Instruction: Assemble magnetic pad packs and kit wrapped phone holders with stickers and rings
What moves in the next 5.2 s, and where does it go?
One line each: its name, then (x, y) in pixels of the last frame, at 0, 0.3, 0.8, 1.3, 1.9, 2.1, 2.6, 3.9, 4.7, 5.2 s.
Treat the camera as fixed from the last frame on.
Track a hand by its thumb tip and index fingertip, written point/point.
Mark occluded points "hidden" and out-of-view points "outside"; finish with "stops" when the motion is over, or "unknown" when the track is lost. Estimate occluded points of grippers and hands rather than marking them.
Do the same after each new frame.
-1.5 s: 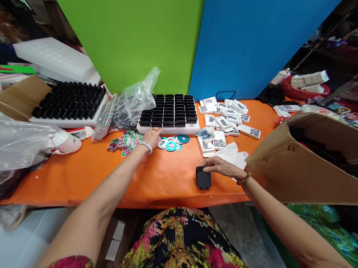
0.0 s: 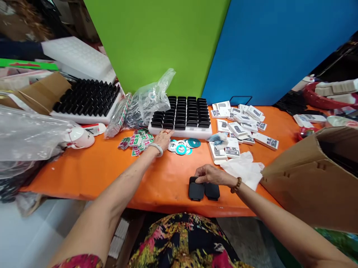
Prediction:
black phone holder: hidden hidden (180, 125) (180, 190) stops
black phone holder: hidden hidden hidden hidden (167, 125) (167, 125) (161, 183) (163, 190) stops
black phone holder: hidden hidden hidden hidden hidden hidden hidden (150, 182) (146, 192) (146, 192)
black phone holder: hidden hidden hidden hidden hidden hidden hidden hidden (200, 123) (214, 113)
left hand: (168, 140)/(174, 132) (167, 140)/(174, 132) (167, 140)/(173, 132) (167, 141)/(174, 132) (167, 141)/(173, 134) (157, 136)/(162, 130) (151, 139)/(157, 130) (150, 142)/(156, 131) (165, 136)/(174, 131) (167, 138)/(176, 131)
right hand: (195, 183)/(198, 183) (190, 146)/(190, 147) (183, 120)/(181, 120) (181, 183)/(180, 182) (168, 126)/(167, 126) (168, 124)/(167, 125) (162, 176)/(162, 176) (153, 173)/(153, 175) (203, 122)/(201, 121) (216, 109)/(215, 110)

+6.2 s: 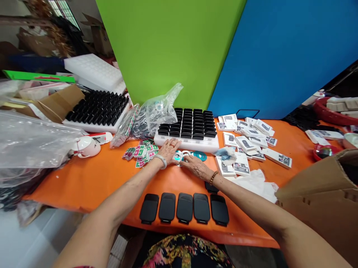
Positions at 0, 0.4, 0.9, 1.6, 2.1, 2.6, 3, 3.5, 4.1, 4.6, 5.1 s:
black phone holder: hidden hidden (200, 129) (197, 183) stops
black phone holder: hidden hidden hidden hidden (187, 135) (185, 181) stops
black phone holder: hidden hidden hidden hidden hidden hidden (174, 134) (179, 135) (169, 181) stops
black phone holder: hidden hidden hidden hidden hidden hidden hidden hidden hidden (162, 132) (155, 177)
left hand: (179, 163)/(181, 142) (180, 161)/(181, 142) (178, 161)/(181, 142) (177, 160)/(181, 142) (176, 160)/(181, 142) (176, 161)/(181, 143) (176, 161)/(181, 143) (177, 160)/(181, 144) (154, 154)/(157, 142) (154, 153)/(157, 142) (143, 162)/(148, 155)
right hand: (186, 163)/(180, 164) (188, 153)/(187, 155) (203, 126)/(203, 126) (198, 160)/(198, 160) (187, 130)/(186, 131) (182, 174)/(184, 176) (178, 135)/(177, 134) (179, 132)/(179, 132) (169, 154)/(168, 155) (164, 128)/(163, 128) (155, 168)/(156, 170)

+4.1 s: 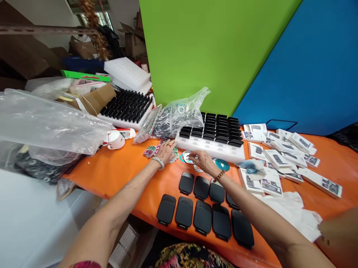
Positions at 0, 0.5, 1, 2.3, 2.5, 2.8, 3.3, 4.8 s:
black phone holder: (242, 229) (242, 229) (242, 229) (251, 241) (249, 239) (247, 236) (247, 238) (243, 223)
black phone holder: (222, 222) (222, 222) (222, 222) (232, 231) (229, 228) (229, 226) (228, 226) (228, 223)
black phone holder: (202, 217) (202, 217) (202, 217) (202, 217) (202, 217) (202, 217) (205, 215) (210, 217)
black phone holder: (184, 212) (184, 212) (184, 212) (194, 212) (192, 213) (197, 217) (196, 216) (193, 210)
black phone holder: (166, 209) (166, 209) (166, 209) (178, 215) (176, 218) (176, 208) (176, 208) (180, 204)
black phone holder: (232, 200) (232, 200) (232, 200) (251, 200) (245, 199) (243, 198) stops
black phone holder: (217, 191) (217, 191) (217, 191) (227, 196) stops
black phone holder: (186, 183) (186, 183) (186, 183) (197, 184) stops
black phone holder: hidden (184, 133) (172, 178) (185, 177) (183, 179) stops
left hand: (173, 154)/(177, 143) (173, 154)/(178, 143) (164, 161)/(168, 155) (194, 195)/(192, 180) (193, 202)/(191, 181) (202, 250)/(205, 206) (209, 239)/(211, 206) (191, 221)/(193, 197)
right hand: (190, 157)/(189, 157) (187, 129)/(186, 130) (175, 168)/(176, 171) (220, 210)/(218, 191) (233, 223)/(232, 199) (234, 216)/(234, 194) (230, 210)/(231, 192) (235, 221)/(238, 204)

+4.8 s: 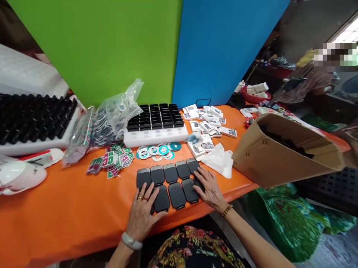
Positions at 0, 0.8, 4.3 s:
black phone holder: (200, 184) (206, 190) (206, 190)
left hand: (163, 209)/(159, 187) (161, 219)/(150, 199) outside
right hand: (195, 185)/(193, 172) (207, 181)/(208, 168) (217, 187)/(222, 191)

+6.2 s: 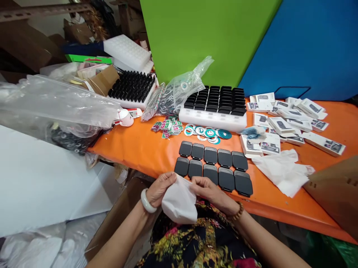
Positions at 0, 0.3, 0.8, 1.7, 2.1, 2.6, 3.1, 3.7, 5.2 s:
black phone holder: (181, 167) (181, 167) (179, 168) (194, 170) (203, 171) (195, 172) (183, 176) (180, 176) (169, 159)
translucent white sleeve bag: (180, 199) (169, 192) (168, 183) (183, 178) (198, 175) (193, 170) (184, 173) (181, 175) (168, 159)
left hand: (178, 176)/(176, 183) (171, 185)/(166, 190) (166, 185)/(163, 188) (183, 180)/(184, 183) (197, 175)/(198, 178) (186, 158)/(186, 159) (187, 174)/(183, 170) (181, 169)/(178, 168) (169, 153)/(164, 146)
right hand: (191, 186)/(196, 193) (183, 173)/(184, 171) (180, 173)/(180, 158) (200, 168)/(203, 167) (204, 171)/(202, 167) (197, 161)/(196, 171) (188, 158)/(184, 162) (183, 171)/(180, 164) (286, 174)/(278, 175)

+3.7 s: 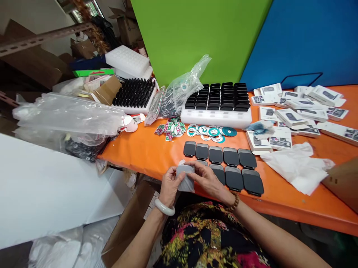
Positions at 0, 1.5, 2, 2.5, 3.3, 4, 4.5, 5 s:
black phone holder: (201, 167) (201, 167) (201, 167) (201, 167) (201, 167) (201, 170) (200, 171) (210, 168)
black phone holder: (185, 178) (174, 161) stops
translucent white sleeve bag: (185, 177) (173, 161) (170, 162) stops
translucent white sleeve bag: hidden (308, 168) (314, 179) (223, 175) (212, 185) (190, 177) (185, 178) (191, 171)
left hand: (185, 171)/(182, 170) (174, 155)/(168, 149) (233, 174)/(225, 170) (224, 165)/(214, 156) (211, 170)/(205, 174) (186, 189)/(185, 191) (180, 185)/(182, 190) (186, 180)/(189, 184)
right hand: (187, 173)/(184, 166) (301, 170)/(291, 171) (311, 184)/(308, 186) (236, 181)/(244, 167) (225, 175)/(225, 181) (205, 174)/(204, 168) (203, 174)/(202, 162) (216, 168)/(223, 166)

